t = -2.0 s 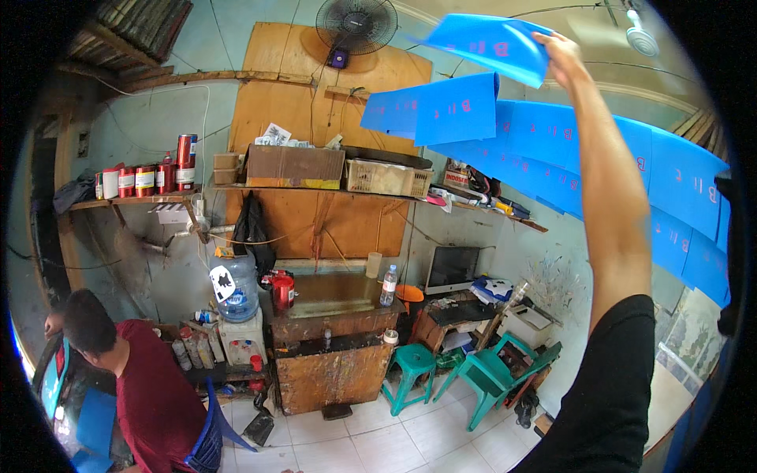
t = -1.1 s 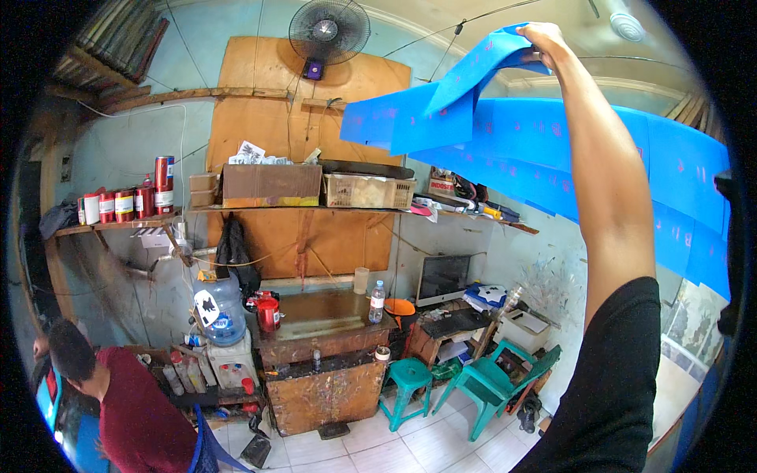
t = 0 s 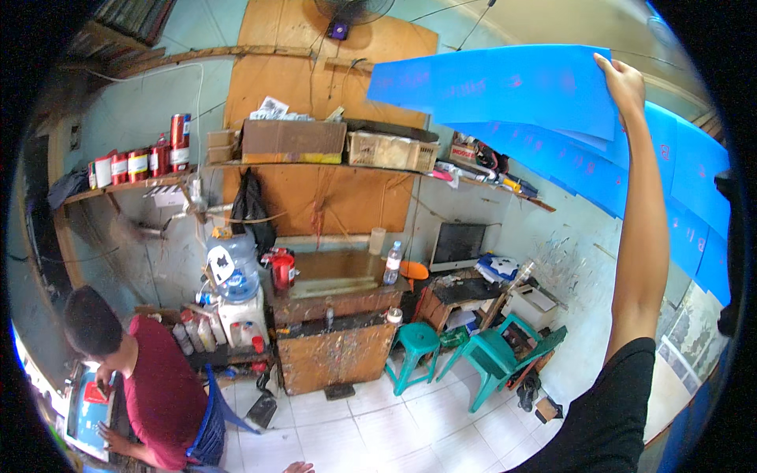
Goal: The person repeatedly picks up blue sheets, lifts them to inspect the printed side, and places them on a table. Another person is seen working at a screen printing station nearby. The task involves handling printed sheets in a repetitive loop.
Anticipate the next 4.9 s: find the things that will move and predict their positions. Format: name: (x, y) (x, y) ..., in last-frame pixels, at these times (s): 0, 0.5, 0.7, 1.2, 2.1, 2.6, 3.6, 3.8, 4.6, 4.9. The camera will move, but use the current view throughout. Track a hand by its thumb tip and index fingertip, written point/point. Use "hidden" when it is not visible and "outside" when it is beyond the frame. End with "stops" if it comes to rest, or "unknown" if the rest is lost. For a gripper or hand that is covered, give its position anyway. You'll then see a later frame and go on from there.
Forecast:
blue sheet with red lettering: (542, 89) hidden hidden hidden hidden hidden (598, 79) stops
blue sheet with red lettering: hidden hidden hidden hidden hidden hidden outside outside (591, 17) (640, 75)
left hand: (299, 467)/(303, 463) outside unknown
right hand: (597, 55)/(603, 69) outside outside outside unknown

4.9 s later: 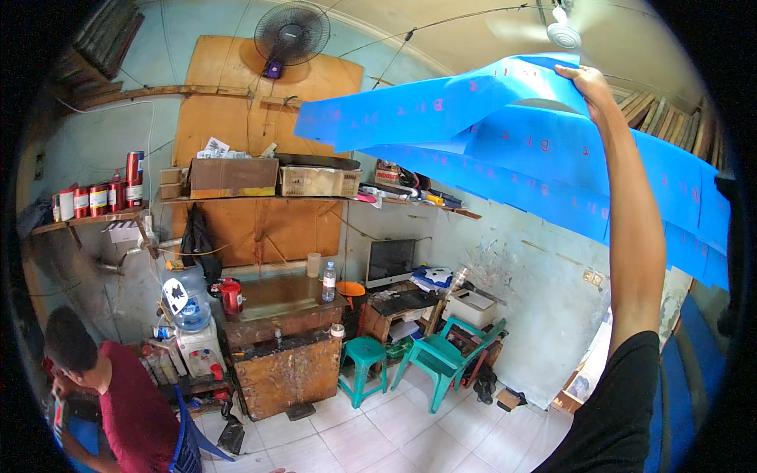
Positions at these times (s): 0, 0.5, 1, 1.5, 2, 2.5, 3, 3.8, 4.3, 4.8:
blue sheet with red lettering: (526, 85) (521, 117) hidden hidden hidden hidden hidden (592, 111) (592, 111) hidden
blue sheet with red lettering: (82, 452) (82, 452) (82, 452) (82, 452) hidden hidden hidden (360, 461) (575, 99) (611, 137)
left hand: outside/(286, 470) outside outside unknown
right hand: (555, 68)/(556, 71) (563, 87)/(563, 98) outside unknown

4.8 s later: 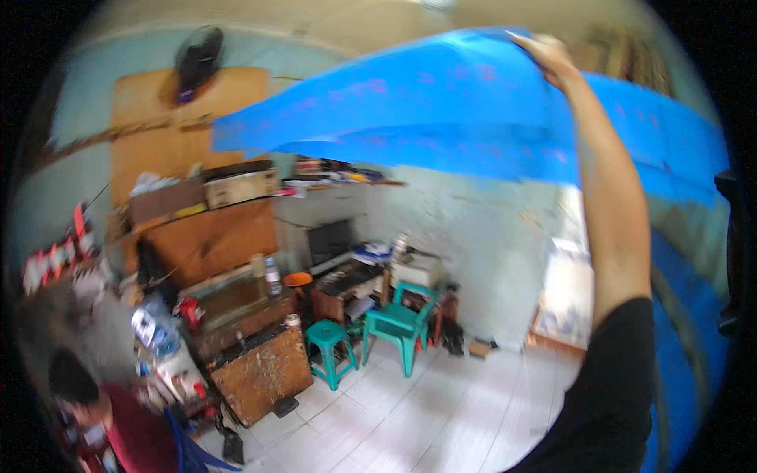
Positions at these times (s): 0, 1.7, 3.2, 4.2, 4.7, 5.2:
bunch of blue printed sheets: hidden hidden outside (546, 434) (553, 442) (553, 442)
left hand: outside outside (610, 461)/(602, 462) (548, 407)/(546, 407) (574, 394)/(567, 395) (619, 390)/(614, 393)

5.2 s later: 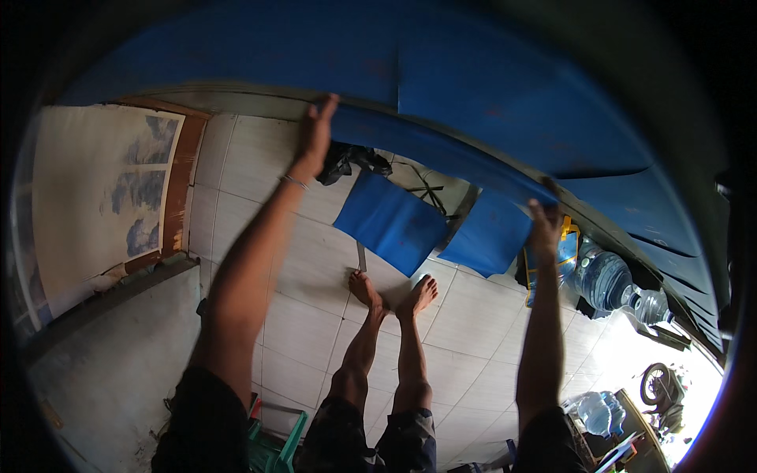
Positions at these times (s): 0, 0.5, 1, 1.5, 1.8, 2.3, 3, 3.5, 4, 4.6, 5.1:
bunch of blue printed sheets: (438, 151) (425, 166) (388, 273) (377, 327) (362, 246) (385, 225) stops
left hand: (336, 97)/(329, 101) (334, 158)/(326, 168) (330, 344)/(339, 336) (311, 315)/(332, 324) (327, 286)/(328, 277) (420, 297)/(415, 290) (371, 353)/(372, 360) (361, 301)/(357, 309) (556, 411)/(551, 406) (575, 361)/(570, 360) (634, 408)/(631, 406)
right hand: (531, 199)/(545, 187) (516, 197)/(523, 176) (433, 350)/(403, 333) (402, 299)/(408, 282) (392, 235)/(395, 225) (434, 245)/(441, 234) (516, 355)/(513, 352) (443, 440)/(438, 438) (458, 457)/(455, 455) (513, 454)/(510, 451) (578, 462)/(578, 459)

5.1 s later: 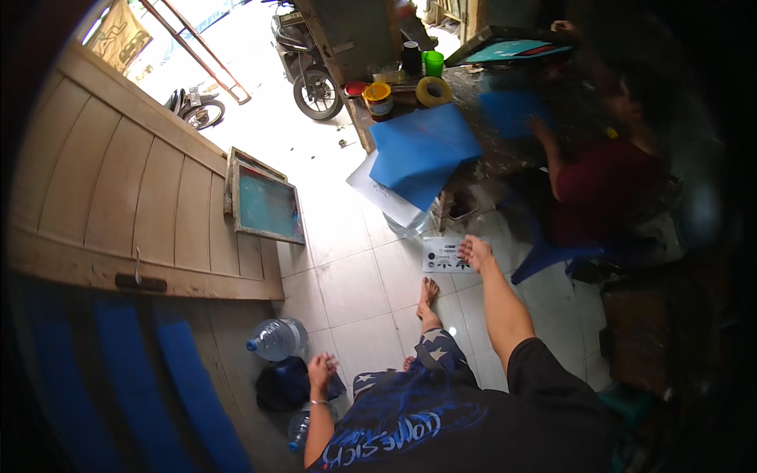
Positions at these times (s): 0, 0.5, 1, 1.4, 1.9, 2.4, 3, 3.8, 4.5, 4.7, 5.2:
blue sheet with red lettering: (422, 154) (421, 156) (454, 206) (450, 211) (511, 296) hidden hidden hidden hidden hidden hidden
left hand: (324, 355)/(328, 354) (374, 303)/(374, 307) (435, 213)/(443, 221) (415, 202)/(422, 207) (495, 224)/(498, 231) (563, 385)/(559, 389) (523, 397)/(520, 393) (482, 428)/(479, 428) (310, 299)/(311, 304) (303, 335)/(305, 339) (385, 262)/(388, 268)
right hand: (466, 236)/(462, 241) (442, 173)/(443, 179) (456, 230)/(455, 233) (485, 243)/(492, 233) (549, 358)/(550, 347) unknown

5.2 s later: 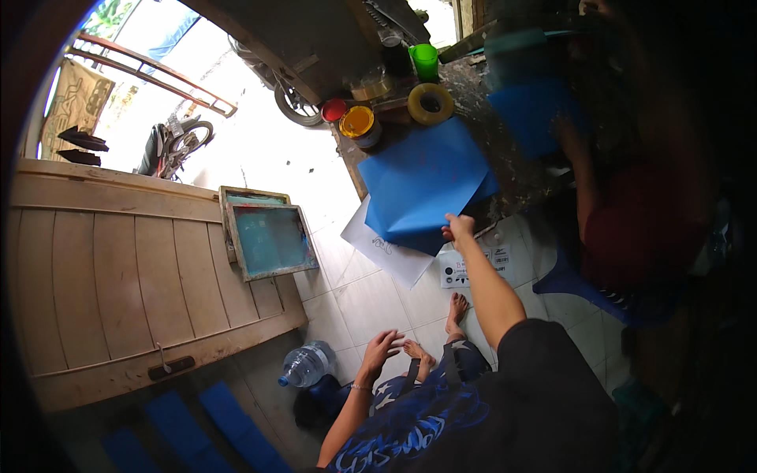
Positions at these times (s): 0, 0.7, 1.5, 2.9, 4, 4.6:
blue sheet with red lettering: (426, 187) (422, 280) outside hidden hidden hidden
left hand: (391, 334)/(396, 332) (413, 289)/(422, 285) (473, 385)/(472, 398) outside (444, 401)/(447, 400) (327, 321)/(334, 321)
right hand: (445, 214)/(447, 219) (494, 322)/(502, 302) outside unknown

